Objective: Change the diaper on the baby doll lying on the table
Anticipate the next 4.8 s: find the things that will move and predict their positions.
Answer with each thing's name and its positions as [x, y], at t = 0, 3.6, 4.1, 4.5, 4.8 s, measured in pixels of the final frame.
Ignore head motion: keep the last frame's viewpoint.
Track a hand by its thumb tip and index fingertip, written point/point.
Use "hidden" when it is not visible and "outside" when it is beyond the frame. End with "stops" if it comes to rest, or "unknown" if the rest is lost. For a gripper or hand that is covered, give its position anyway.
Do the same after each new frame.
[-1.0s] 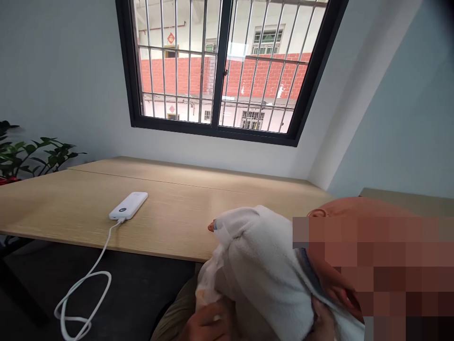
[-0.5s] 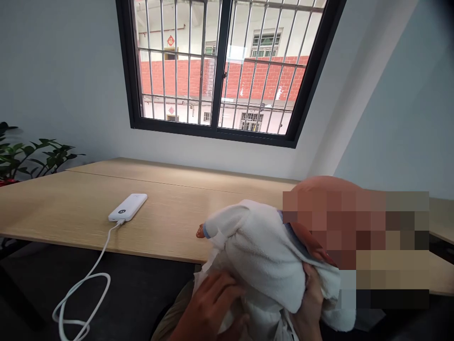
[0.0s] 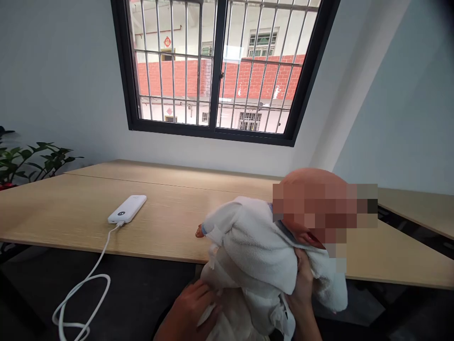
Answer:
baby doll in white outfit: [255, 260] [226, 200] stops
white disposable diaper: [233, 318] [252, 305] stops
left hand: [217, 299]/[219, 306] [218, 193]/[210, 191] [217, 194]/[212, 196] unknown

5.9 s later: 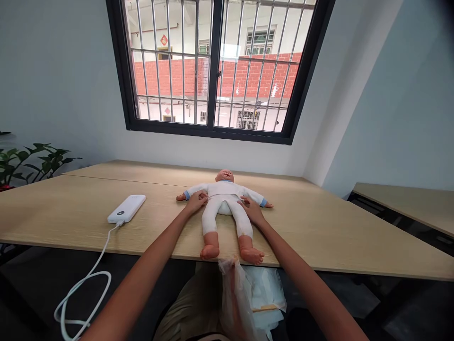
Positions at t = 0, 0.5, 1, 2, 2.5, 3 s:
white disposable diaper: [250, 301] [250, 301] [250, 301] [265, 326] [306, 312] hidden
left hand: [209, 199]/[208, 198] [207, 201]/[206, 201] [207, 196]/[206, 194] [252, 336]/[243, 339] [229, 293]/[230, 296] [204, 220]/[211, 222]
right hand: [240, 201]/[240, 198] [244, 204]/[240, 203] [246, 202]/[242, 197] [290, 306]/outside [304, 276]/[295, 275] unknown

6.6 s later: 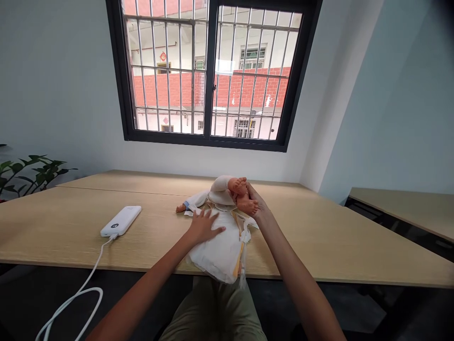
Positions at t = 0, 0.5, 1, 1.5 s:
baby doll in white outfit: [221, 197] [222, 201] [223, 205] [223, 206]
left hand: [226, 229]/[221, 216] [229, 228]/[233, 219] unknown

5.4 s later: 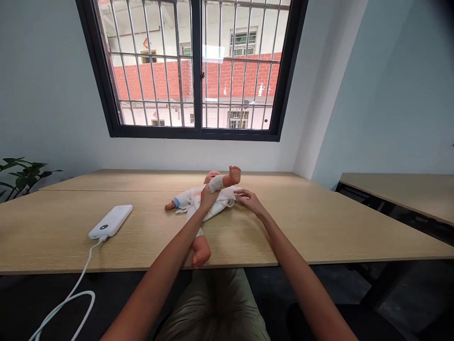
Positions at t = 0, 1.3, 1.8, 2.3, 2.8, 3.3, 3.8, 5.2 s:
white disposable diaper: [221, 204] [223, 201] [214, 207] [213, 207] [214, 206] [212, 206] stops
left hand: [220, 189]/[218, 185] [219, 189]/[214, 180] [221, 213]/[232, 203] [229, 204]/[233, 202] [240, 214]/[237, 204] [239, 218]/[238, 209] [239, 218]/[236, 207] [187, 205]/[179, 208]
right hand: [239, 198]/[235, 194] [238, 194]/[236, 195] [238, 198]/[235, 198] [238, 199]/[235, 198] [236, 196]/[234, 197] [224, 196]/[221, 199] [222, 196]/[225, 192] [192, 201]/[186, 199]

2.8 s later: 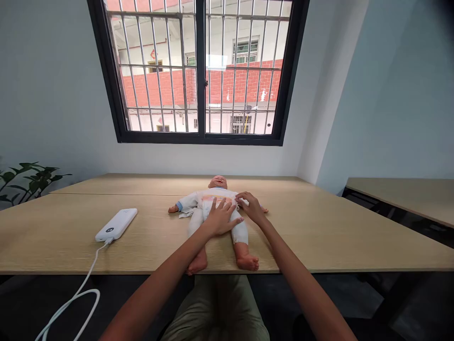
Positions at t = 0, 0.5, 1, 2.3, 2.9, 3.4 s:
left hand: [243, 219]/[240, 209] [241, 223]/[241, 213] [242, 223]/[239, 212] [190, 209]/[182, 212] [188, 203]/[185, 204] [207, 197]/[204, 198]
right hand: [239, 200]/[236, 201] [227, 200]/[223, 203] [225, 201]/[227, 196] [195, 205]/[190, 203] [200, 202]/[197, 203] [215, 199]/[212, 194]

